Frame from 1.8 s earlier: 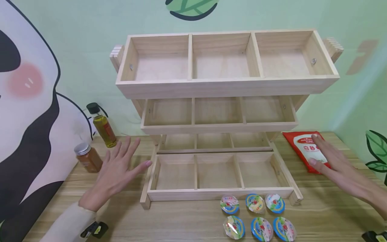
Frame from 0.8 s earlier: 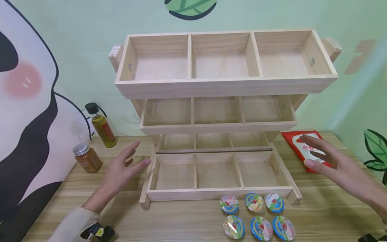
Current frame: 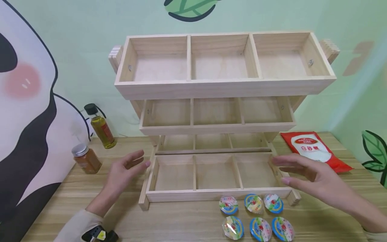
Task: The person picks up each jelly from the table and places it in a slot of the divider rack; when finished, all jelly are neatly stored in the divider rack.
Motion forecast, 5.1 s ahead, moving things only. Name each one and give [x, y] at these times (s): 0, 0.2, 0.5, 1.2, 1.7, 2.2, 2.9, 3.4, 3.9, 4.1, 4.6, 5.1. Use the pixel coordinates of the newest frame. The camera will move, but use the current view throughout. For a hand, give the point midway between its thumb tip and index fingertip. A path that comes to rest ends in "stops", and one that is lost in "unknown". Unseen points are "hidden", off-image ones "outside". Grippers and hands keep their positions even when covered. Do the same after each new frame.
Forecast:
yellow jelly cup: [233, 228] [233, 228] [233, 228] [233, 228] [233, 228] [233, 228] [234, 233] [234, 234] [230, 229] [225, 221] [206, 201] [187, 186]
left hand: [148, 153] [149, 155] [151, 158] [153, 160] stops
right hand: [270, 165] [264, 169] [257, 174] [236, 203] [226, 218] [226, 218] [225, 223] [226, 226] [222, 222] [218, 216] [200, 197] [184, 182]

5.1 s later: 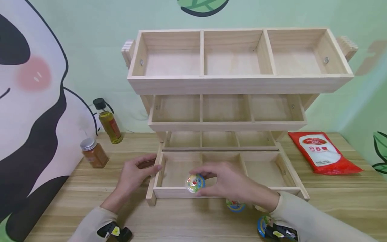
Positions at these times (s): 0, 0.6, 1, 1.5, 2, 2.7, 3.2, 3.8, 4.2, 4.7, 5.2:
yellow jelly cup: [195, 183] [179, 174] [174, 174] [173, 178] stops
right hand: [191, 179] [175, 171] [170, 169] [170, 173] [171, 174] [171, 174] [178, 166] [198, 165] [215, 171] [228, 180] [231, 190]

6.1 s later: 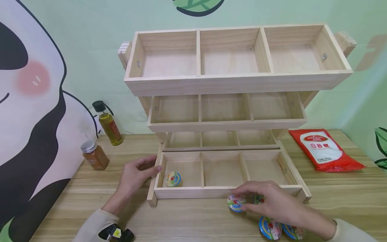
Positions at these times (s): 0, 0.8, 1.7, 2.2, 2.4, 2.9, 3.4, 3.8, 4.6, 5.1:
pink jelly cup: [237, 203] [236, 206] [235, 210] [234, 209] [234, 209] [231, 211] [222, 196] [211, 182] [192, 167] [187, 166]
right hand: [230, 195] [228, 198] [225, 205] [225, 204] [224, 204] [222, 206] [214, 192] [204, 178] [187, 164] [182, 165]

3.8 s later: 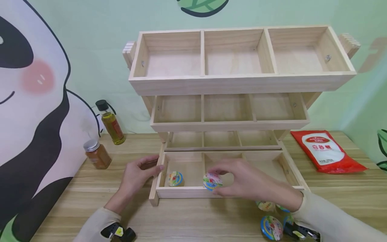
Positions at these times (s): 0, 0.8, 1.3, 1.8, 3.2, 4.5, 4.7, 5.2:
pink jelly cup: [213, 182] [194, 167] [189, 166] [186, 163] [184, 165] [177, 164] stops
right hand: [206, 177] [189, 164] [184, 164] [181, 161] [181, 165] [177, 163] [178, 162] [191, 163]

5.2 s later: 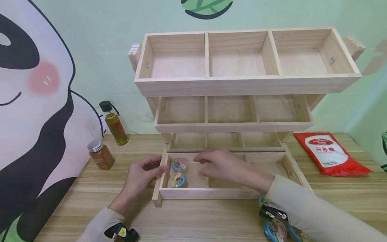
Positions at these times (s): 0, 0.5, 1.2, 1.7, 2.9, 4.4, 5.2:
pink jelly cup: [276, 231] [276, 231] [276, 231] [276, 231] [276, 232] [244, 188] [220, 170]
right hand: [194, 164] [221, 180] [257, 208] [265, 218] [262, 223] [237, 184] [215, 166]

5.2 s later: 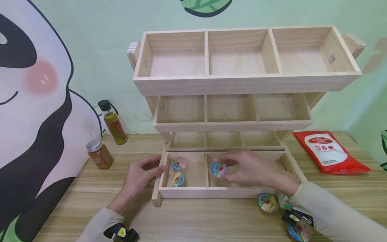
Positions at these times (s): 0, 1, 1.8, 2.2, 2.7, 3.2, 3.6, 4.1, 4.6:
pink jelly cup: [220, 169] [216, 164] stops
right hand: [215, 165] [212, 161] [210, 160] [210, 160] [211, 159] [219, 155] [229, 159] [245, 176] [254, 193]

